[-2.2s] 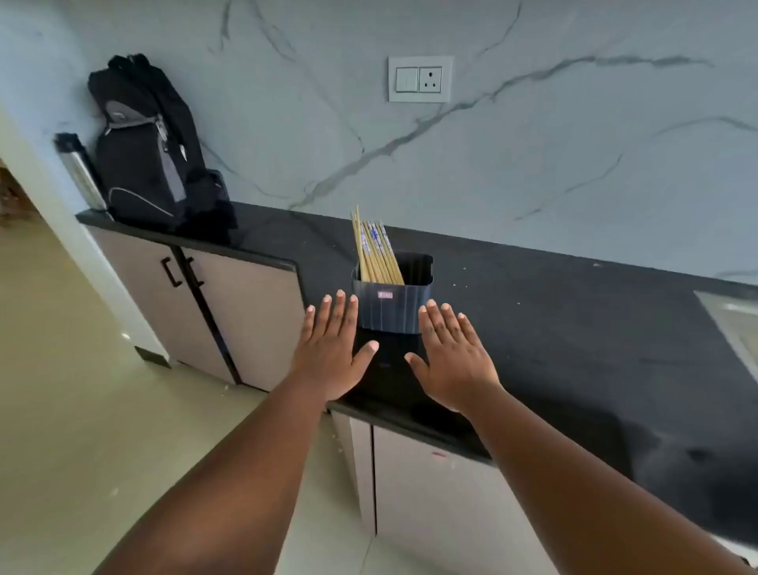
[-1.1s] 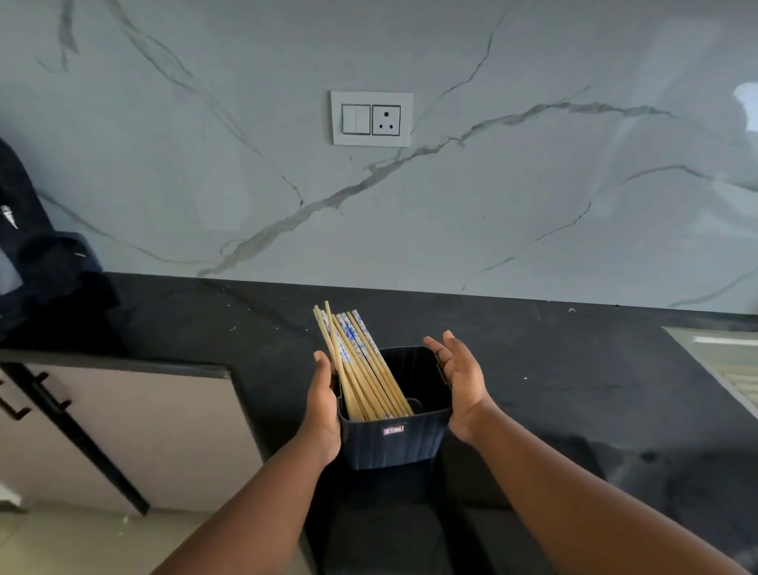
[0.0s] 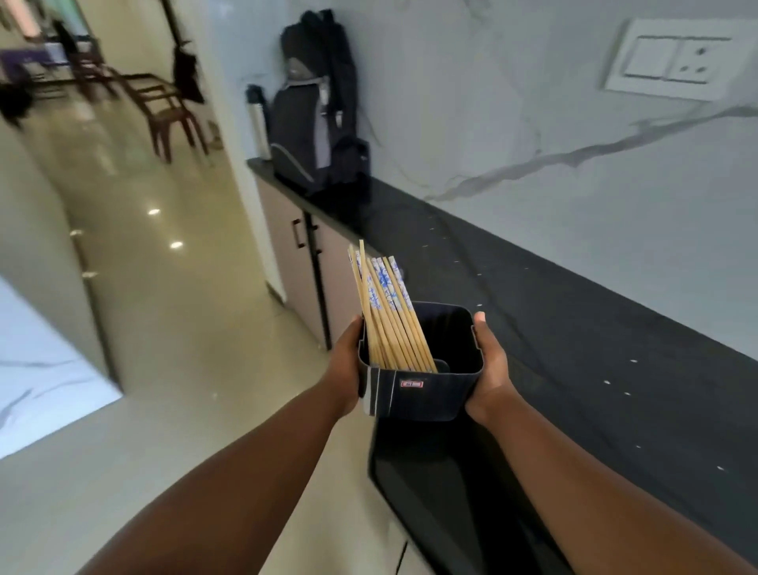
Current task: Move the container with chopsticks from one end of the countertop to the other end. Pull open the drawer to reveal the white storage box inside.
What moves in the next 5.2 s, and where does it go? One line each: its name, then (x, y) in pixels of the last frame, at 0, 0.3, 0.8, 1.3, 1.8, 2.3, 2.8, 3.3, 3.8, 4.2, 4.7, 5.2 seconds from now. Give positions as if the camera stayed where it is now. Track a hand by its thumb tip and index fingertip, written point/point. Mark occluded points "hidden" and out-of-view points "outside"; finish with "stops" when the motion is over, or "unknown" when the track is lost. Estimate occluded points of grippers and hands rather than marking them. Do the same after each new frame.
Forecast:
dark grey ribbed plastic container: (419, 365) (292, 390) outside hidden hidden hidden hidden hidden hidden hidden hidden hidden
left hand: (361, 317)/(398, 326) (212, 356)/(256, 353) outside unknown
right hand: (478, 314)/(431, 330) (329, 327)/(288, 349) outside unknown

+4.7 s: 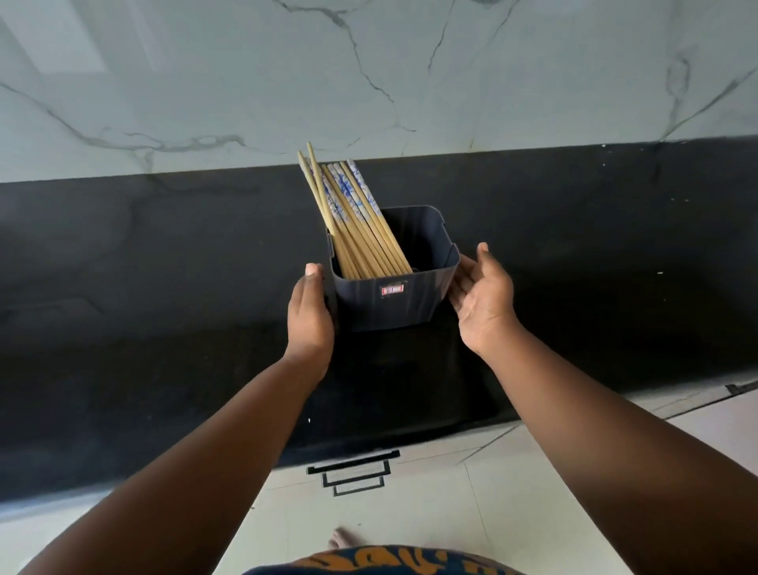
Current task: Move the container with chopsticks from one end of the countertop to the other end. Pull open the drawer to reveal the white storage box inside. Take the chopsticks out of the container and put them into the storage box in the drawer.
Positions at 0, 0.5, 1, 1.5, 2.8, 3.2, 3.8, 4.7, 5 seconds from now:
beige drawer with black handle: (353, 460) (353, 460) (353, 460) (351, 454) (373, 570) outside stops
left hand: (314, 266)/(331, 267) (356, 400)/(371, 393) (278, 471)/(320, 477) (296, 445)/(325, 454) outside outside outside (395, 411)/(400, 391) (331, 319)/(332, 308)
right hand: (477, 247)/(448, 256) (468, 347)/(450, 341) (397, 471)/(385, 482) (387, 440)/(382, 449) outside outside outside (379, 431)/(380, 423) (368, 355)/(376, 317)

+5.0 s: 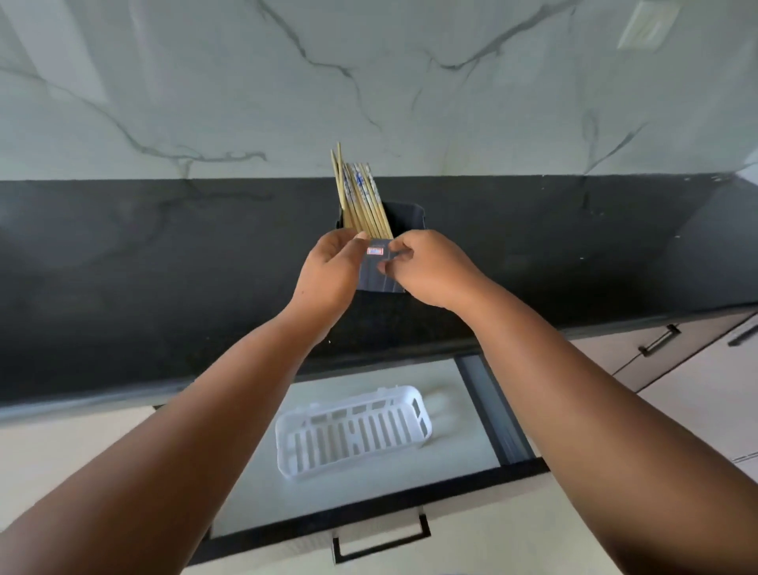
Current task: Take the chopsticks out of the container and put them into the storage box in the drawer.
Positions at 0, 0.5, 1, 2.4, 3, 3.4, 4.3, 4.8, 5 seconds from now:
pair of wooden chopsticks with blue-white ends: hidden hidden (378, 207) (392, 181) (374, 100) (345, 124) (347, 194) (333, 312) (344, 387)
left hand: (363, 232)/(361, 230) (347, 185)/(330, 185) (358, 190)/(326, 176) (347, 173)/(339, 154) (367, 159)/(375, 151) (339, 158)/(360, 163) (346, 219)/(360, 218) (324, 315)/(325, 290) (311, 326)/(303, 292)
right hand: (382, 260)/(385, 245) (398, 213)/(390, 203) (392, 203)/(391, 191) (387, 177)/(388, 176) (380, 86)/(387, 33) (370, 123)/(358, 109) (338, 192)/(342, 189) (332, 318)/(328, 320) (362, 383)/(354, 390)

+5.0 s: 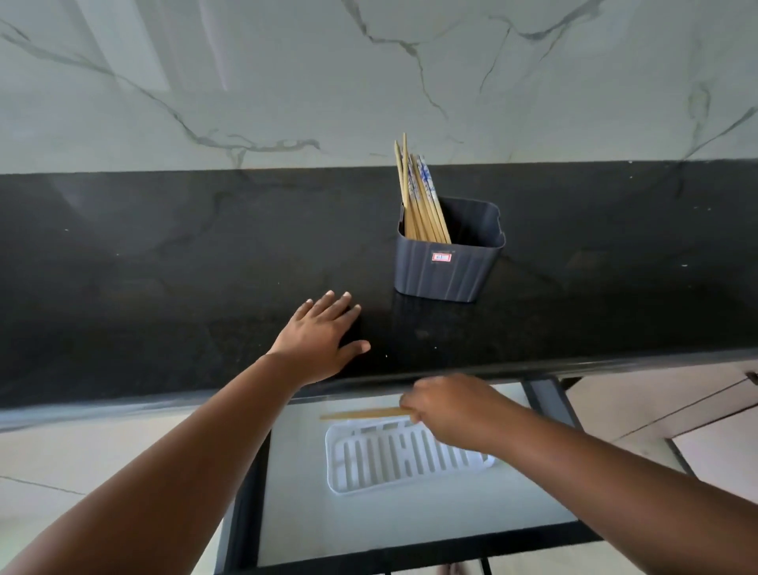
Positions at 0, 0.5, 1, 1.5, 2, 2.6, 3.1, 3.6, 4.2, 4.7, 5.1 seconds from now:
pair of wooden chopsticks with blue-white ends: (403, 411) (398, 446) (397, 443) (404, 454) stops
small bunch of wooden chopsticks with blue-white ends: hidden hidden hidden hidden hidden (439, 205) (433, 212) (482, 153) (450, 167) (429, 205) (437, 231)
left hand: (367, 339)/(358, 299) (372, 336)/(362, 297) (373, 335)/(363, 295) (372, 336)/(363, 297) (391, 305)/(376, 268) (427, 203)/(419, 182) (428, 211)/(425, 187) (431, 195)/(421, 181) (424, 158)/(423, 161) (420, 166)/(419, 171) (446, 183)/(443, 188)
right hand: (423, 409)/(414, 416) (432, 448)/(417, 450) (428, 446)/(412, 444) (410, 456)/(412, 455) (418, 333)/(407, 325) (449, 208)/(447, 201) (441, 215)/(447, 202) (478, 141)/(485, 126) (458, 159)/(459, 163) (451, 191)/(450, 192) (427, 249)/(428, 241)

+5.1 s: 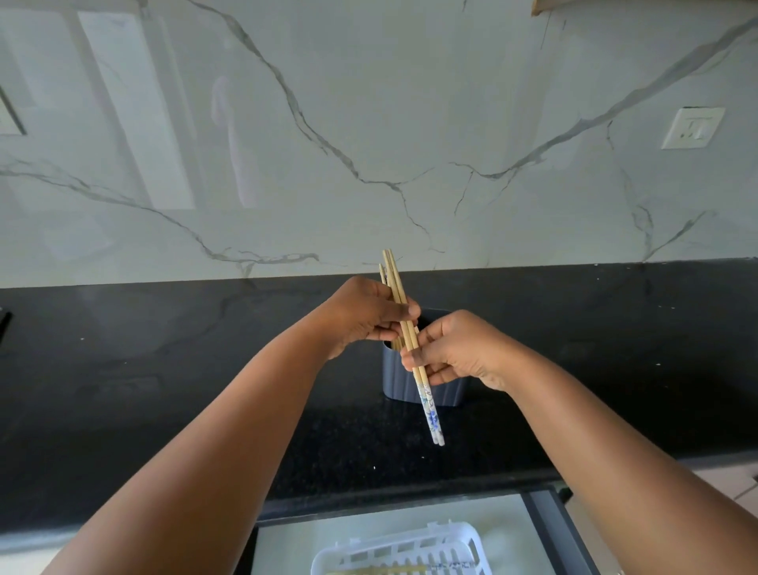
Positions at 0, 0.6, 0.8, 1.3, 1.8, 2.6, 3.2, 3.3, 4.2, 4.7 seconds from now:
small bunch of wooden chopsticks with blue-white ends: (413, 349) (409, 542) outside outside stops
pair of wooden chopsticks with blue-white ends: hidden hidden hidden hidden hidden hidden (411, 320) (411, 322) (459, 265) (415, 369)
left hand: (417, 311)/(416, 314) (355, 394)/(338, 371) (358, 429)/(334, 394) (360, 429)/(335, 393) (361, 430)/(336, 392) (392, 395)/(364, 354) (391, 429)/(364, 388) stops
right hand: (405, 366)/(405, 357) (421, 545)/(425, 554) outside (418, 573)/outside outside (426, 332)/(421, 329) (416, 347)/(420, 340) (414, 347)/(419, 342) (450, 282)/(451, 277) (417, 395)/(407, 383)

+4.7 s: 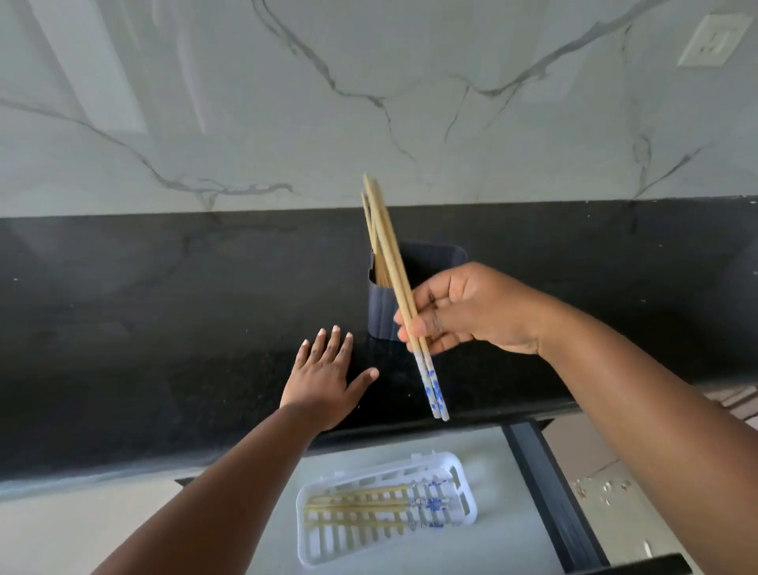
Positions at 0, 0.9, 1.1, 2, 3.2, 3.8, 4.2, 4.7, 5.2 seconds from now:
pair of wooden chopsticks with blue-white ends: (407, 303) (373, 532) (373, 527) (378, 539) hidden hidden hidden hidden hidden
pair of wooden chopsticks with blue-white ends: hidden (390, 250) (390, 250) (390, 250) (390, 250) (391, 249) (399, 246) (423, 184) (403, 229)
left hand: (373, 368)/(348, 329) (369, 365)/(347, 330) (369, 365)/(347, 330) (368, 365)/(346, 330) (372, 362)/(343, 320) (372, 362)/(344, 319) (373, 362)/(343, 320) (375, 271)/(355, 254) (401, 251)/(401, 252)
right hand: (408, 333)/(397, 320) (403, 514)/(396, 524) (406, 511)/(400, 525) (407, 498)/(381, 504) (394, 257)/(400, 255) (389, 262)/(393, 265) (406, 256)/(415, 258) (420, 181)/(419, 176) (408, 216)/(417, 235)

